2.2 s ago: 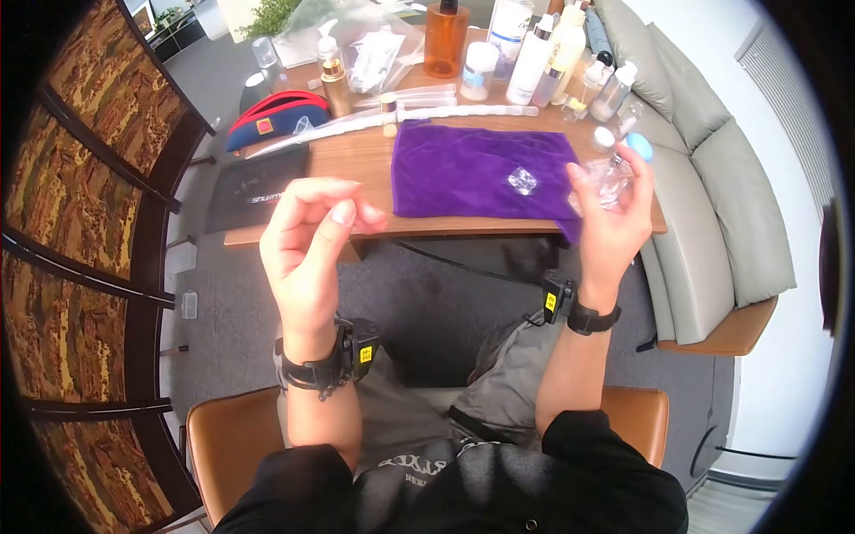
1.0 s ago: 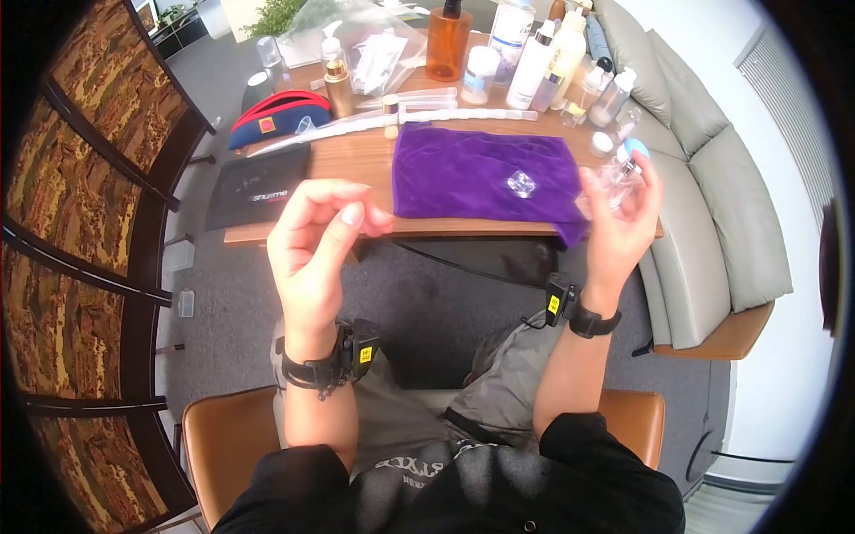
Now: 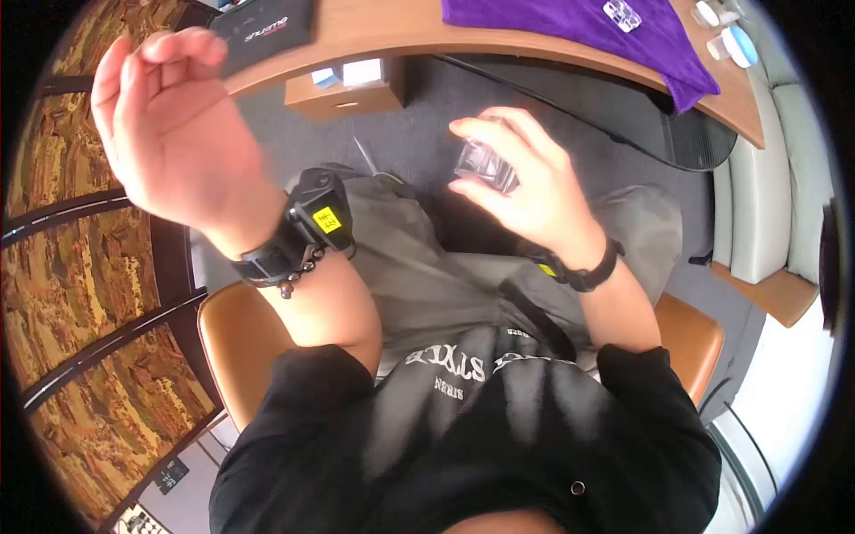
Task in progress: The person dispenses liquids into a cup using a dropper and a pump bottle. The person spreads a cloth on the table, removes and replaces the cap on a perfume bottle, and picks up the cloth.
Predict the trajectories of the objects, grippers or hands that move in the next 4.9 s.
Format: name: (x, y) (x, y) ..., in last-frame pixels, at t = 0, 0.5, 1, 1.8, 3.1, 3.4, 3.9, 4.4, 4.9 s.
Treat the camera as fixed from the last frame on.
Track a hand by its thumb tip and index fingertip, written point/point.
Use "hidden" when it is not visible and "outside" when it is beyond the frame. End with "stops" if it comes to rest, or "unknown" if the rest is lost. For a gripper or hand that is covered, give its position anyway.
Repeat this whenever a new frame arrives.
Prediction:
clear glass perfume bottle: (486, 163) (503, 133) (501, 151) (537, 151) hidden hidden hidden (704, 14) (718, 54)
left hand: (121, 92)/(122, 45) (125, 92)/(128, 48) (119, 95)/(123, 53) (103, 110)/(102, 74) (83, 145)/(66, 103) (91, 126)/(78, 82) (128, 62)/(139, 14) outside (326, 7)/outside
right hand: (465, 183)/(463, 129) (482, 153)/(485, 104) (483, 179)/(477, 127) (524, 175)/(515, 123) unknown

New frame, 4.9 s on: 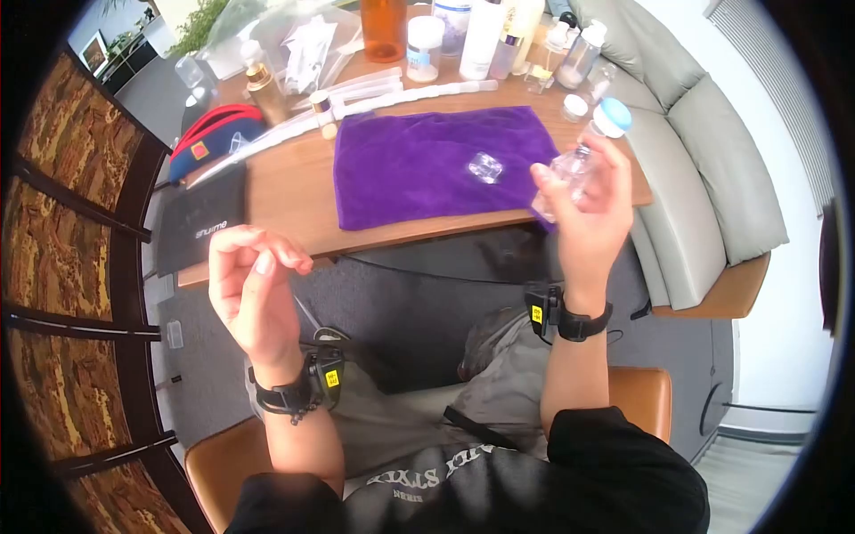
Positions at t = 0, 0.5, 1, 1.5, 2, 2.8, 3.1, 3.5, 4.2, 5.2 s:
clear glass perfume bottle: (565, 182) (577, 169) (577, 179) (572, 181) (569, 183) (564, 186) (565, 185) (572, 184) (574, 182) (607, 182)
left hand: (265, 258)/(257, 229) (257, 260)/(249, 230) (260, 262)/(253, 233) (264, 262)/(258, 237) (271, 261)/(266, 237) (272, 265)/(270, 234) (271, 264)/(266, 240) stops
right hand: (536, 173)/(578, 136) (554, 161)/(600, 127) (557, 169)/(602, 136) (553, 170)/(600, 138) (548, 174)/(597, 137) (528, 178)/(574, 146) (526, 181)/(571, 147) (526, 178)/(575, 147) (533, 176)/(581, 145) (581, 164)/(632, 144)

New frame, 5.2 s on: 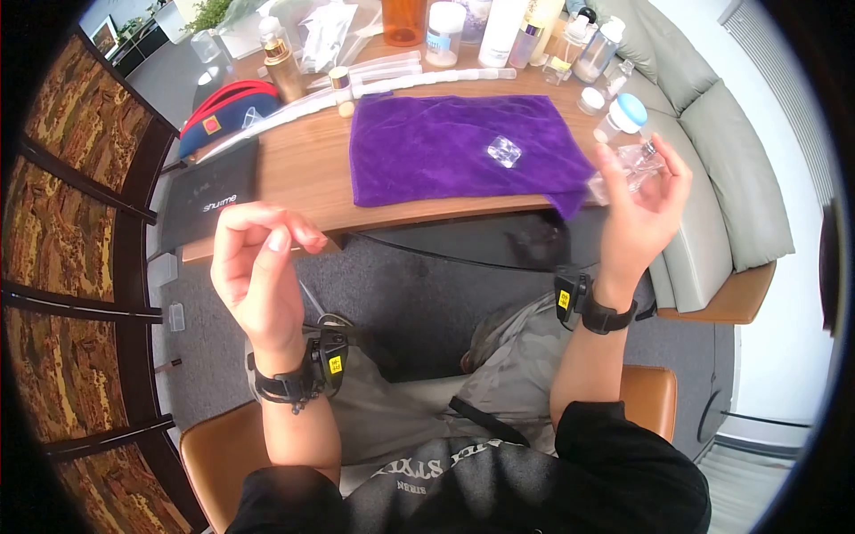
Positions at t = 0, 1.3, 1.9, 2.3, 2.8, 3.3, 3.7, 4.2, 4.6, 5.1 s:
clear glass perfume bottle: (628, 171) (586, 173) (396, 198) (361, 189) (394, 211) (429, 244) (419, 235) (430, 194) (558, 149) (559, 142)
clear perfume cap: (504, 152) (504, 152) (504, 152) (504, 152) (498, 147) (456, 188) (438, 179) (421, 134) (552, 114) (535, 108)
right hand: (603, 151)/(654, 134) (568, 149)/(615, 126) (449, 215)/(453, 160) (512, 179)/(515, 154) (509, 172)/(506, 153) (480, 217)/(474, 185) (452, 231)/(451, 176) (458, 207)/(474, 154) (567, 154)/(582, 143) (559, 163)/(583, 131)

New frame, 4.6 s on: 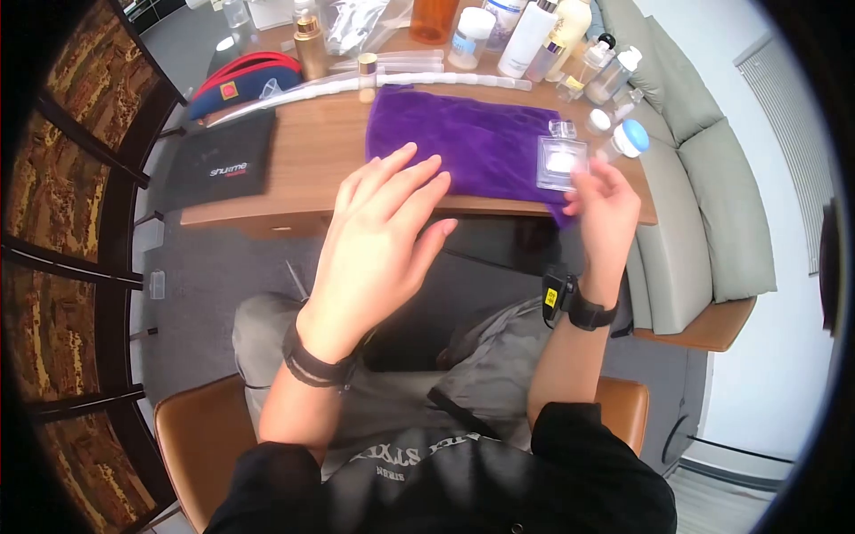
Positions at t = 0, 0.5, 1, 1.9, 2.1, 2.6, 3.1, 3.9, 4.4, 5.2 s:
clear glass perfume bottle: (562, 163) (566, 156) (594, 154) (576, 161) (576, 161) (576, 161) (576, 161) (576, 161) (581, 166) (624, 165)
clear perfume cap: (562, 129) (548, 121) (595, 121) (596, 139) (596, 139) (596, 139) (596, 139) (596, 139) (605, 149) (661, 160)
purple cloth: (470, 144) (470, 144) (470, 144) (470, 144) (470, 144) (470, 144) (470, 144) (470, 144) (470, 144) (491, 147)
left hand: (440, 225)/(443, 179) (434, 217)/(427, 184) (432, 217)/(424, 188) (426, 221)/(422, 194) (424, 223)/(420, 195) (428, 231)/(427, 185) (418, 223)/(420, 190) (441, 222)/(422, 190) (531, 208)/(528, 157) (540, 189)/(545, 145)
right hand: (572, 169)/(586, 160) (564, 175)/(590, 150) (578, 173)/(605, 168) (520, 188)/(533, 183) (503, 201)/(512, 180) (457, 232)/(445, 181) (489, 230)/(466, 184) (584, 189)/(589, 165) (583, 189)/(586, 167) (624, 188)/(633, 164)

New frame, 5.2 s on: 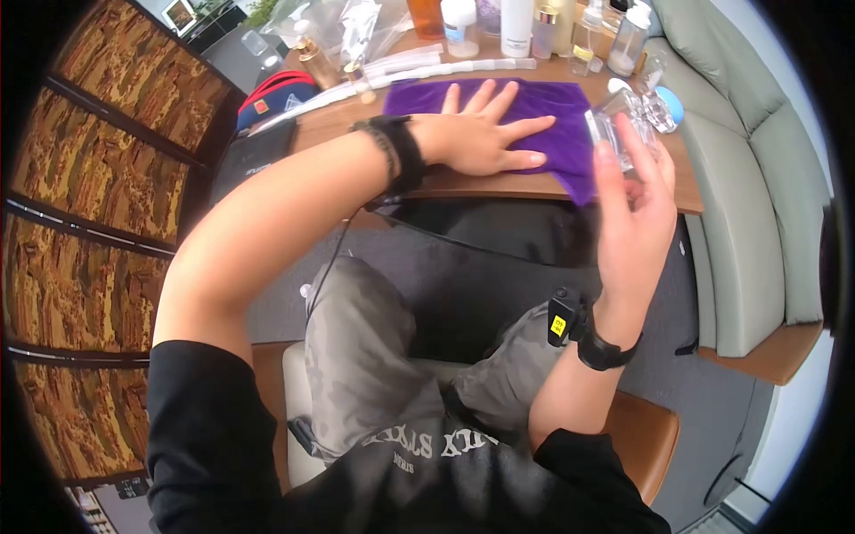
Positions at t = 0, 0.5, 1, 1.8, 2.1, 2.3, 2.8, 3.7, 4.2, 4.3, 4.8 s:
clear glass perfume bottle: (620, 127) (616, 130) (609, 130) (610, 132) (626, 137) (641, 148) (632, 159) (612, 140) (595, 83) stops
clear perfume cap: (657, 111) (651, 112) (644, 109) (644, 110) (660, 116) (671, 127) (644, 126) (627, 116) (608, 63) stops
purple cloth: (492, 131) (487, 124) hidden hidden (405, 166) (418, 166) hidden hidden hidden hidden (438, 160)
left hand: (535, 168)/(545, 122) (530, 159)/(531, 111) unknown
right hand: (597, 147)/(619, 120) (590, 151)/(614, 118) (579, 150)/(603, 116) (576, 156)/(604, 122) (609, 163)/(621, 126) (628, 176)/(635, 132) (619, 183)/(624, 148) (622, 189)/(611, 169) (603, 178)/(593, 155) (585, 172)/(577, 153) (406, 207)/(408, 171)

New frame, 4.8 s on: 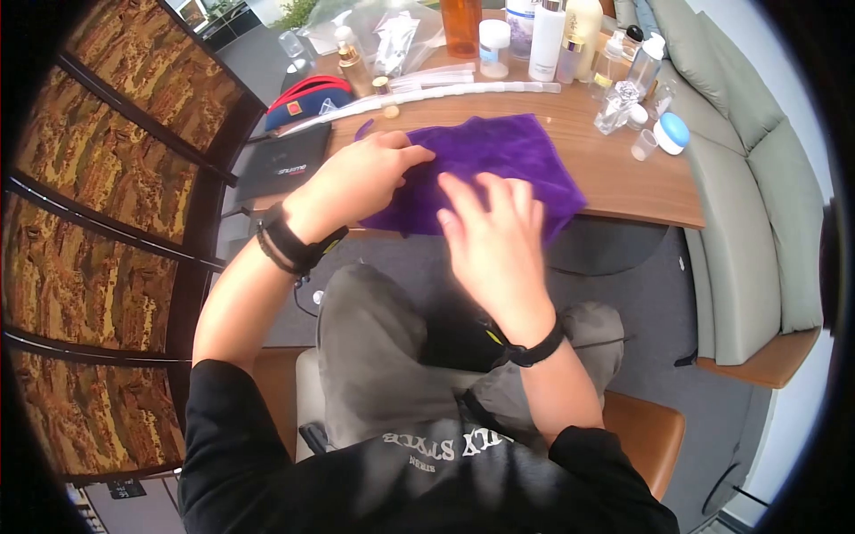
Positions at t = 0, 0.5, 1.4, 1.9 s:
purple cloth: (470, 174) (475, 181) (471, 193) (669, 237)
left hand: (395, 182)/(427, 157) (415, 176)/(459, 166) (428, 167)/(442, 123) (250, 183)/(349, 134)
right hand: (455, 214)/(459, 181) (450, 221)/(467, 204) (505, 191)/(513, 174) (710, 203)/(701, 206)

